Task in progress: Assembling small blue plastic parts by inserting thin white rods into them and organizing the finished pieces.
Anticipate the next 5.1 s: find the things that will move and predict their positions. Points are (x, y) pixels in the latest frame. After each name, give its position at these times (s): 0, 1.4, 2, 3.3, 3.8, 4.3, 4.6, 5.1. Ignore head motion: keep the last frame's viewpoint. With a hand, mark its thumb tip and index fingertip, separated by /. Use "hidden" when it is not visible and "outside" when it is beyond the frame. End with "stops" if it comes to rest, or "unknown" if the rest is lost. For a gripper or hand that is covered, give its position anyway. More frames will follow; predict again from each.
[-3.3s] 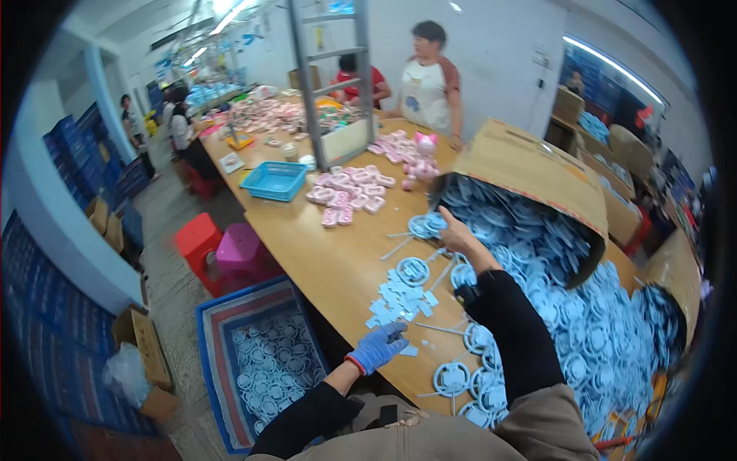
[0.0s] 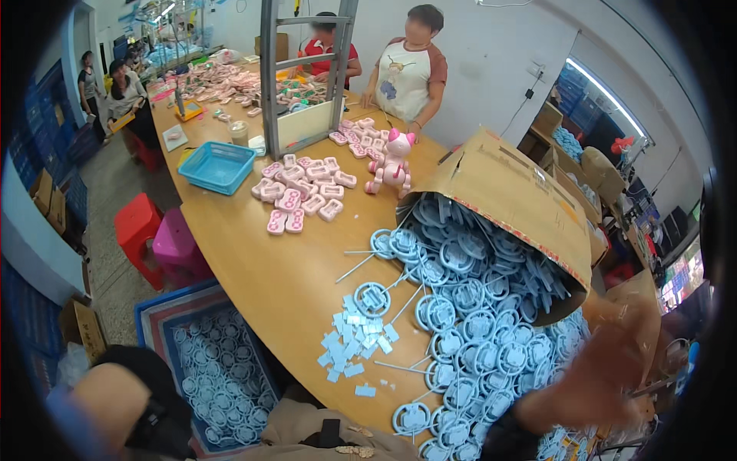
blue plastic ring with rod: (372, 300) (379, 312) (341, 334) (362, 324) (384, 336) hidden hidden hidden
blue plastic ring with rod: hidden (390, 285) (369, 296) stops
left hand: (223, 294)/(219, 245) (376, 318)/(376, 303) (340, 336)/(340, 332) (357, 314)/(363, 315) (385, 342)/(384, 326) (357, 351)/(369, 338) (324, 335)/(320, 323) (339, 313)/(334, 306)
right hand: (623, 412)/(659, 370) (405, 307)/(411, 299) (373, 338)/(378, 325) (376, 329)/(382, 314) (414, 361)/(419, 352) (499, 367)/(501, 360) (416, 355)/(418, 349) (369, 311)/(375, 292)

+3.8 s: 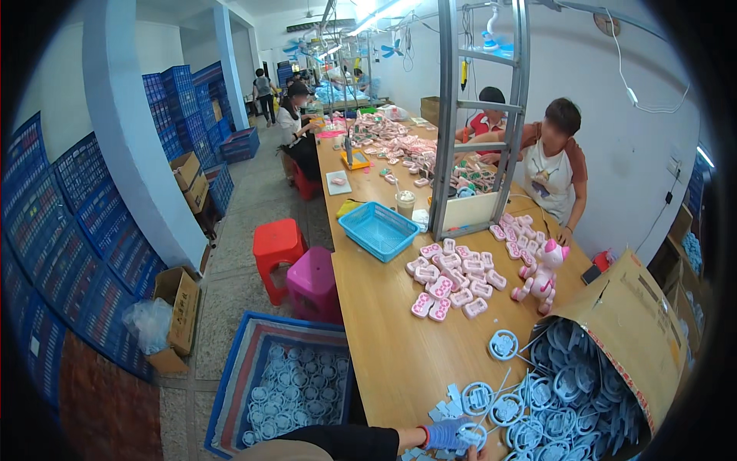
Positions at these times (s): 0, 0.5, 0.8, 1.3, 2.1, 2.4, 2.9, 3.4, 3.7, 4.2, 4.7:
blue plastic ring with rod: (477, 399) (477, 399) (477, 399) (475, 402) (393, 399) (383, 396) (434, 406) (432, 412) (435, 410) (432, 416) (440, 427)
left hand: (469, 442)/(476, 427) (445, 443)/(459, 435) (420, 417)/(421, 405) (442, 402)/(440, 394) (399, 396)/(405, 394) (390, 391)/(395, 387) (445, 406)/(446, 398) (440, 417)/(443, 404) (438, 418)/(445, 401) (438, 422)/(443, 408) (446, 432)/(453, 419)
right hand: outside/(491, 459) outside (486, 460)/(491, 456) (469, 410)/(483, 395) (458, 414)/(465, 404) (465, 417)/(471, 412) (442, 417)/(448, 406) (452, 417)/(454, 416) (449, 419)/(454, 416) (447, 425)/(446, 422) (454, 432)/(451, 429)

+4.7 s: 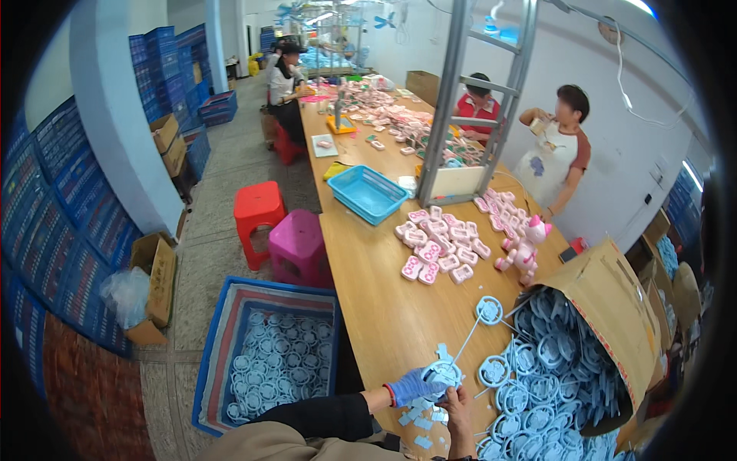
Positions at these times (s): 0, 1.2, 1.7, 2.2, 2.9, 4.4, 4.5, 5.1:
pink and white toy cat: (524, 249) (524, 249) (525, 239) (498, 197) (264, 40) (508, 213) (507, 218) (515, 253)
left hand: (444, 386)/(447, 374) (383, 335)/(384, 336) (390, 331)/(395, 335) (391, 332)/(396, 338) (291, 386)/(298, 387) (282, 393)/(284, 396) (282, 389)/(284, 393) (314, 347)/(315, 346)
right hand: (449, 387)/(445, 385) (500, 235)/(508, 231) (512, 245)/(521, 246) (495, 211)/(504, 198) (307, 53)/(314, 44) (497, 220)/(509, 203) (498, 224)/(510, 210) (506, 246)/(517, 246)

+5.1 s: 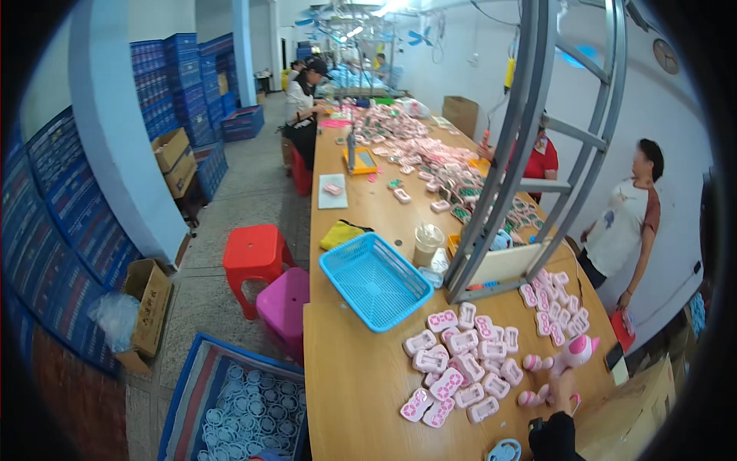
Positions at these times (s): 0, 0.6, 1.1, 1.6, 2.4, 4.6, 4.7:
blue plastic ring with rod: (503, 452) (503, 452) (503, 452) (503, 452) (503, 452) outside outside

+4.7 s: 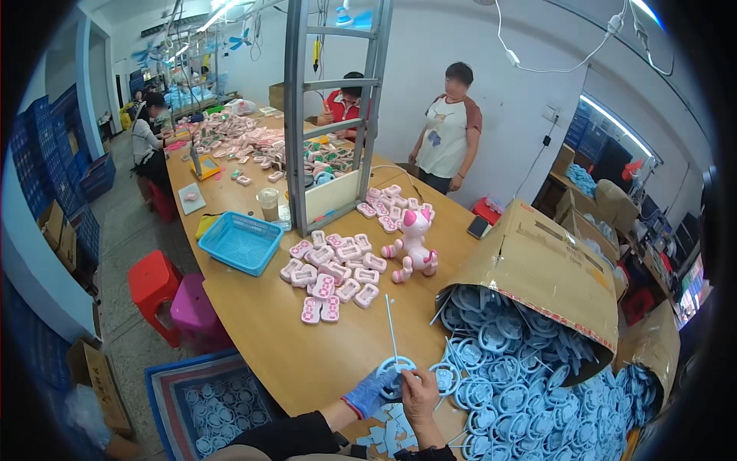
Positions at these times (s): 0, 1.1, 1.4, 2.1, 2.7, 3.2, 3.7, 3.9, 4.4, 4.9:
pink and white toy cat: (412, 243) (412, 243) (412, 243) (412, 243) (412, 243) (420, 248) (421, 237) (429, 223) (416, 236) (423, 243)
blue plastic ring with rod: (396, 377) (452, 412) (473, 434) (576, 442) hidden hidden hidden hidden hidden hidden
left hand: (401, 372)/(407, 368) (425, 408)/(431, 393) (451, 425)/(457, 412) (405, 407)/(407, 393) (362, 396)/(362, 381) (332, 382)/(325, 363) stops
right hand: (406, 379)/(405, 372) (431, 405)/(436, 394) (446, 421)/(447, 413) (566, 449)/(563, 448) (462, 384)/(466, 372) (410, 274)/(428, 275) (423, 248)/(437, 253) (432, 237)/(441, 236) (420, 251)/(431, 252) (461, 343)/(473, 334)

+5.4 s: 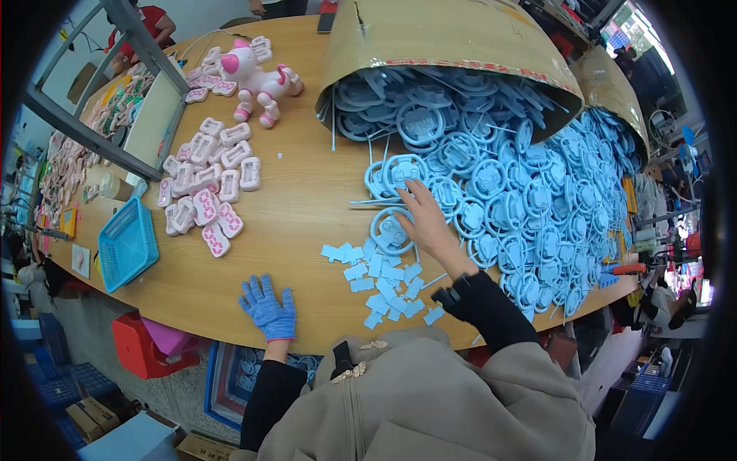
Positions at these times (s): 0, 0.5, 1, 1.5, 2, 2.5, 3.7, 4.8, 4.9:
blue plastic ring with rod: (393, 230) (393, 230) (393, 230) (401, 219) (397, 243) (490, 296) (495, 269) (604, 202) (615, 189)
small flat blue plastic plate: (433, 315) (430, 311) (433, 300) (445, 291) (458, 281) hidden hidden hidden hidden
left hand: (287, 292)/(263, 277) (384, 302)/(378, 257) (413, 291)/(413, 254) (409, 243)/(403, 210) (386, 238)/(393, 226) (492, 301)/(484, 281) (505, 274)/(499, 254) (509, 280)/(490, 255) (497, 282)/(482, 260)
right hand: (402, 216)/(403, 194) (428, 320)/(430, 298) (432, 305)/(438, 285) (433, 292)/(434, 281) (466, 283)/(461, 273) (493, 311)/(493, 305) (493, 269)/(486, 257) (603, 203)/(599, 203) (612, 193)/(607, 192)

